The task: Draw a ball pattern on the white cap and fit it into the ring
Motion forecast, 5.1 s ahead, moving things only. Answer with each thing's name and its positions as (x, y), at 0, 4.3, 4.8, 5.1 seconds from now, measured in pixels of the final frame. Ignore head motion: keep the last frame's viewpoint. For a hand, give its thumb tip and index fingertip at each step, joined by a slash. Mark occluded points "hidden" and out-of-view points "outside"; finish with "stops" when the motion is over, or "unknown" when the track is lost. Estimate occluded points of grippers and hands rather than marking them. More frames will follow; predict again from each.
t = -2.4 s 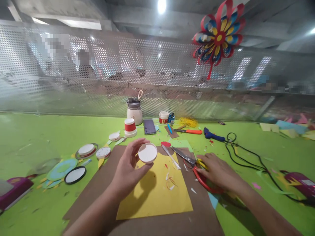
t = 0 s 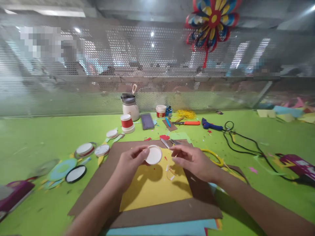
white paper cap with red stripe: (154, 155) (128, 139) stops
small yellow disc: hidden (122, 156) (124, 163) hidden
left hand: (148, 147)/(150, 149) (129, 157)/(127, 150) (126, 165)/(125, 168) (123, 166)/(125, 168)
right hand: (170, 159)/(167, 152) (196, 178)/(192, 176) (131, 140)/(131, 134) (123, 139)/(124, 133)

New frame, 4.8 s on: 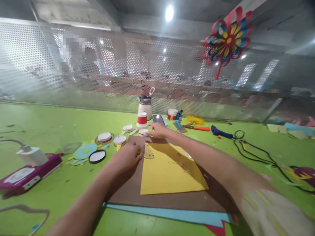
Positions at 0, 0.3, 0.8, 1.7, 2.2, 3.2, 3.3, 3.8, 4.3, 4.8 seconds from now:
white paper cap with red stripe: (144, 132) (143, 132) (179, 173) (182, 171) (185, 163) (183, 156) (183, 157) (184, 155) (186, 151) (186, 152)
small yellow disc: (139, 153) hidden hidden (161, 145) (168, 152) (172, 152) (172, 153) (173, 150) (171, 156) (166, 150)
left hand: (140, 155)/(139, 158) (138, 155)/(139, 158) (153, 152)/(149, 153) (167, 150)/(161, 144) (172, 155)/(168, 152) (178, 157)/(173, 153) (179, 157)/(174, 152) (177, 151)/(173, 147) (182, 153)/(180, 152) (183, 150)/(190, 149)
right hand: (145, 134)/(146, 129) (138, 132)/(139, 128) (171, 190)/(173, 160) (189, 175)/(181, 164) (185, 174)/(177, 153) (185, 166)/(183, 151) (185, 167)/(183, 151) (186, 166)/(180, 149) (187, 161)/(183, 145) (183, 167)/(183, 145)

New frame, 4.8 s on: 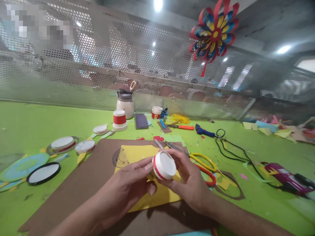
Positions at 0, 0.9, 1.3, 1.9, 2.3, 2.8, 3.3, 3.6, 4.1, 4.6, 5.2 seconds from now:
white paper cap with red stripe: (164, 166) (153, 182) (158, 175) (154, 181) stops
small yellow disc: (140, 163) (133, 151) (142, 155) (152, 172) (153, 179) stops
white pen: (159, 145) (159, 145) (159, 145) (159, 145) (159, 145) (159, 145) (159, 145) (159, 145) (165, 149) (197, 148) (188, 151)
left hand: (158, 165)/(168, 162) (142, 148)/(140, 143) (149, 151)/(145, 155) (155, 171)/(155, 168) (153, 172)/(159, 176) (157, 187)/(153, 176) (154, 184)/(156, 188) (155, 185)/(159, 184) (157, 179)/(155, 175) (154, 179)/(155, 172) (147, 176)/(151, 179)
right hand: (159, 184)/(162, 154) (150, 192)/(156, 181) (157, 183)/(159, 171) (166, 172)/(163, 165) (165, 172)/(163, 169) (167, 172)/(160, 172) (153, 195)/(155, 182) (167, 158)/(164, 156) (167, 152)/(166, 157) (192, 148)/(195, 153) (187, 143)/(186, 149)

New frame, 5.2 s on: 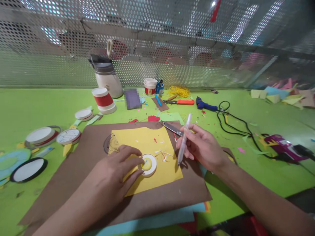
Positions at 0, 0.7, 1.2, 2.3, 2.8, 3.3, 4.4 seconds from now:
white pen: (184, 139) (182, 145) (182, 145) (185, 139) (185, 140) (184, 140) (182, 141)
left hand: (139, 166)/(144, 166) (143, 164)/(151, 161) (145, 165)/(153, 157) (136, 206)/(149, 165) (137, 203)/(149, 165) (134, 199)/(148, 167) (129, 189)/(149, 167)
right hand: (183, 129)/(182, 133) (180, 136)/(178, 139) (179, 137)/(177, 140) (184, 132)/(181, 137) (183, 133)/(182, 138) (182, 135)/(180, 138) (176, 141)/(177, 148)

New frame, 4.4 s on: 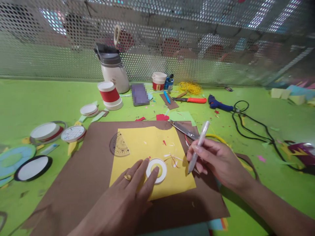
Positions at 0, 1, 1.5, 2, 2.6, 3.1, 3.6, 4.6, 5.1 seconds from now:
white pen: (199, 147) (170, 134) (171, 132) (168, 139) (167, 141) (166, 142) (167, 141) (164, 156) (164, 156)
left hand: (137, 195)/(159, 172) (141, 195)/(158, 169) (143, 194)/(159, 172) unknown
right hand: (192, 147)/(190, 154) (161, 135)/(163, 145) (157, 142)/(165, 139) (154, 151)/(165, 147) (153, 154)/(163, 149) (152, 156)/(163, 150) (154, 153)/(164, 149) (163, 166)/(166, 165) (162, 166)/(166, 165)

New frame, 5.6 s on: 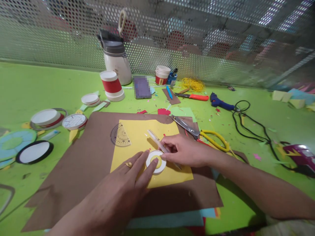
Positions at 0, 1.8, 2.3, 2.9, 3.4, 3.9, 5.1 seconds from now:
white pen: (164, 149) (164, 153) (164, 153) (165, 151) (165, 151) (164, 150) (165, 135)
right hand: (162, 158)/(164, 156) (163, 166)/(164, 159) (165, 166)/(167, 159) (164, 161)/(170, 156) (165, 162)/(170, 156) (164, 161)/(169, 155) (151, 145)/(156, 146)

